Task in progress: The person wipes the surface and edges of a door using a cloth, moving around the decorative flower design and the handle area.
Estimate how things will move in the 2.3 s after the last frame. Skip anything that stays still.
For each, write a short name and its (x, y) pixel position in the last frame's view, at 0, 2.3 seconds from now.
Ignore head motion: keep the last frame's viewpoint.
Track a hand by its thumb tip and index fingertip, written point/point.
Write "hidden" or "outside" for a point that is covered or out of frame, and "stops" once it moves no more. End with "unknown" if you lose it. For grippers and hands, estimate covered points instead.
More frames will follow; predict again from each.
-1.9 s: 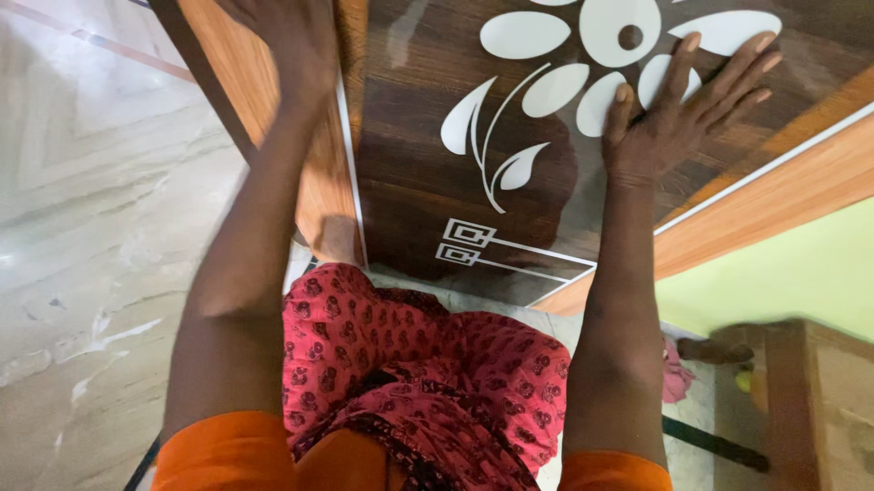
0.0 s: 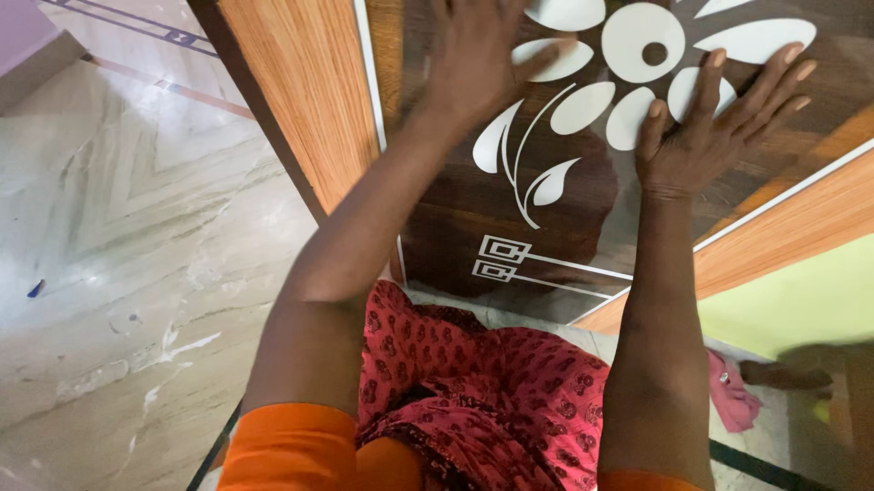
left hand: (550, 58)/(527, 4) (435, 198)/(400, 121)
right hand: (662, 107)/(718, 56) outside

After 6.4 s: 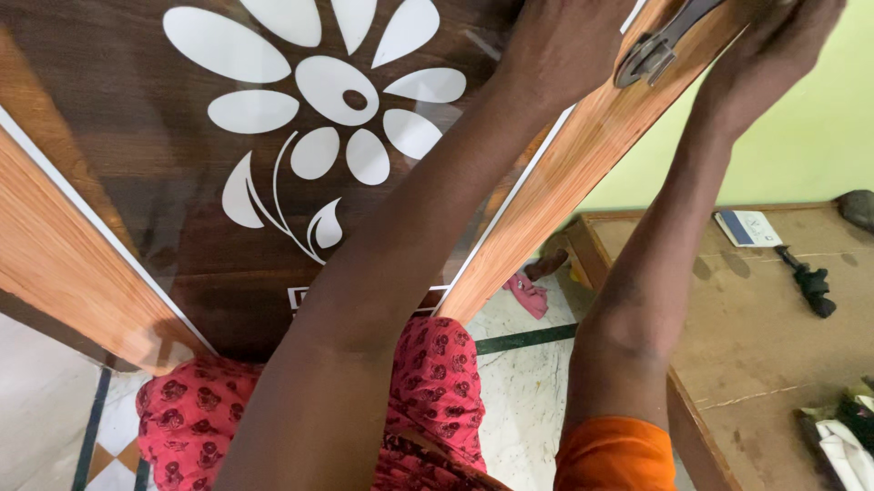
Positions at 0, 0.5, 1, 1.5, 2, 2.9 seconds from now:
grey cleaning cloth: hidden outside outside (728, 1) (712, 14) (663, 86)
right hand: outside outside (787, 13)/outside (707, 38)/outside (698, 61)/(699, 23) (674, 86)/(694, 65)

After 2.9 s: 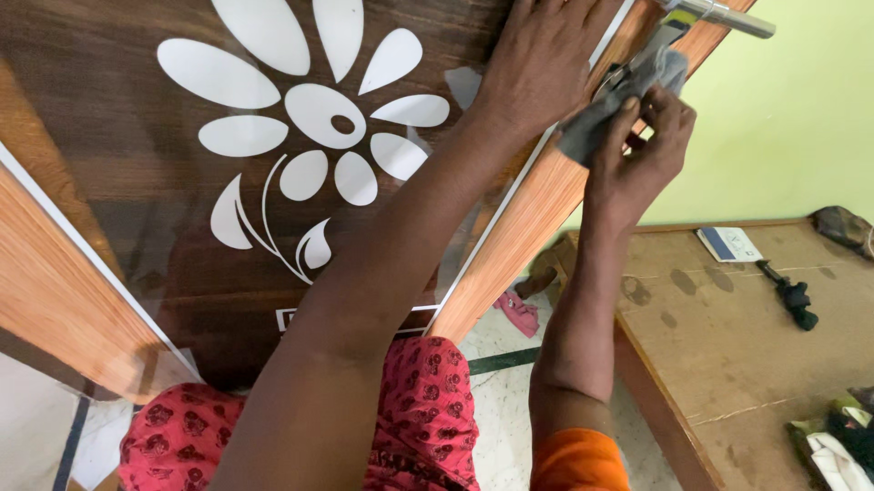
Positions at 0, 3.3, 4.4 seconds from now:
grey cleaning cloth: (621, 105) (348, 234) (342, 163)
right hand: (631, 105)/(647, 86) (335, 272)/(322, 242) (313, 212)/(310, 170)

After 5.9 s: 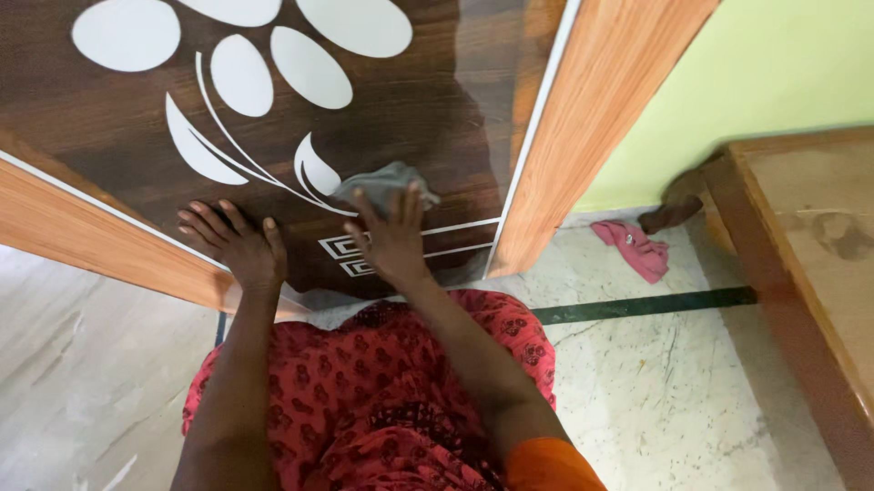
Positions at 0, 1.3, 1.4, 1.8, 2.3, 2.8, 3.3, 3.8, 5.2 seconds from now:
grey cleaning cloth: (386, 188) (487, 121) (529, 132) (302, 166) outside (253, 182) (164, 180) (479, 98) (299, 175)
left hand: (267, 219)/(222, 204) (304, 237)/(270, 210) (310, 238)/(280, 211) (339, 257)/(320, 225) (104, 240)/(47, 228) (289, 224)/(262, 192) (257, 207)/(200, 192) (249, 210)/(208, 186) (303, 242)/(282, 208)
right hand: (350, 225)/(366, 187) (427, 159)/(468, 120) (487, 144)/(543, 118) (316, 215)/(310, 178) (408, 157)/(434, 124) (408, 157)/(434, 125) (388, 179)/(389, 162) (425, 159)/(453, 122) (326, 220)/(316, 189)

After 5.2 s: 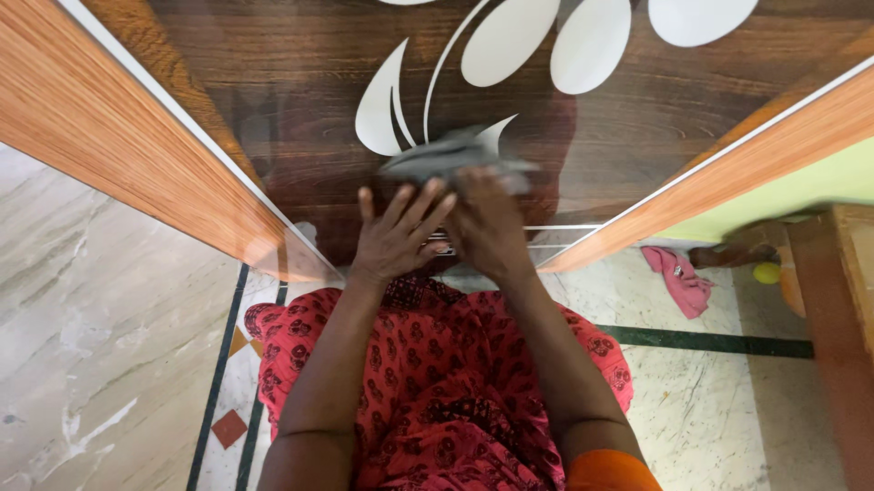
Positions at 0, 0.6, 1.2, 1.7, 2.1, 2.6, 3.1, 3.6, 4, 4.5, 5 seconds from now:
grey cleaning cloth: (453, 164) (175, 161) (439, 134) (607, 129) (731, 42) (756, 164) outside (477, 201) outside (458, 199) (407, 189)
left hand: (445, 239)/(445, 200) (271, 191)/(198, 172) (465, 185)/(459, 133) (584, 192)/(625, 145) (671, 143)/(706, 76) (702, 218)/(762, 172) outside (487, 250)/(485, 200) outside (471, 244)/(466, 195) unknown
right hand: (454, 214)/(461, 181) (538, 188)/(615, 162) (537, 193)/(600, 161) (600, 199)/(671, 185) (652, 203)/(689, 193) (634, 207)/(686, 199) (629, 206)/(685, 194) (629, 199)/(689, 189) (626, 200)/(685, 191) (629, 198)/(687, 188) (634, 195)/(691, 198)

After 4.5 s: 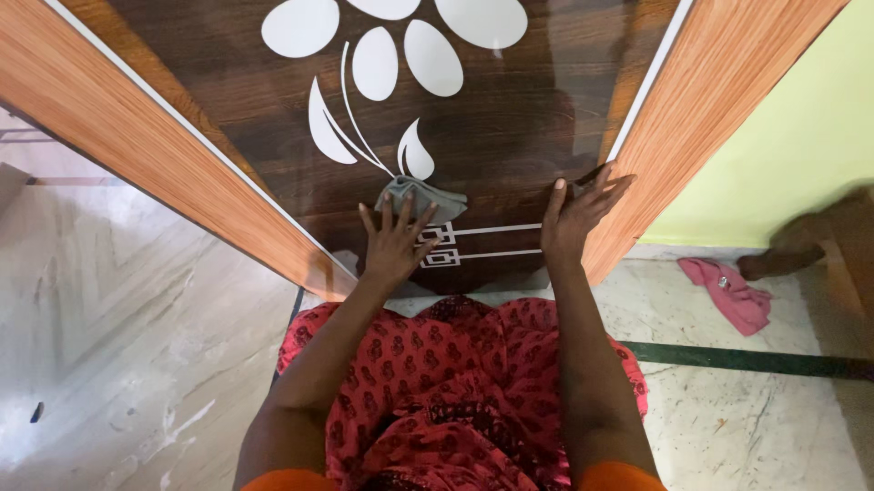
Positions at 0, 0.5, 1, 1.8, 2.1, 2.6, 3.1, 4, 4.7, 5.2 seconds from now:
grey cleaning cloth: (421, 202) (374, 196) (324, 190) (639, 164) (495, 169) (493, 127) (363, 184) (374, 209) (239, 24) (280, 138)
right hand: (560, 181)/(614, 165) (564, 177)/(624, 174) (483, 203)/(484, 185) (601, 163)/(658, 156) (449, 199)/(477, 170) (450, 155)/(488, 120) (351, 221)/(340, 185) (364, 248)/(350, 220) (234, 98)/(228, 47) (292, 190)/(254, 166)

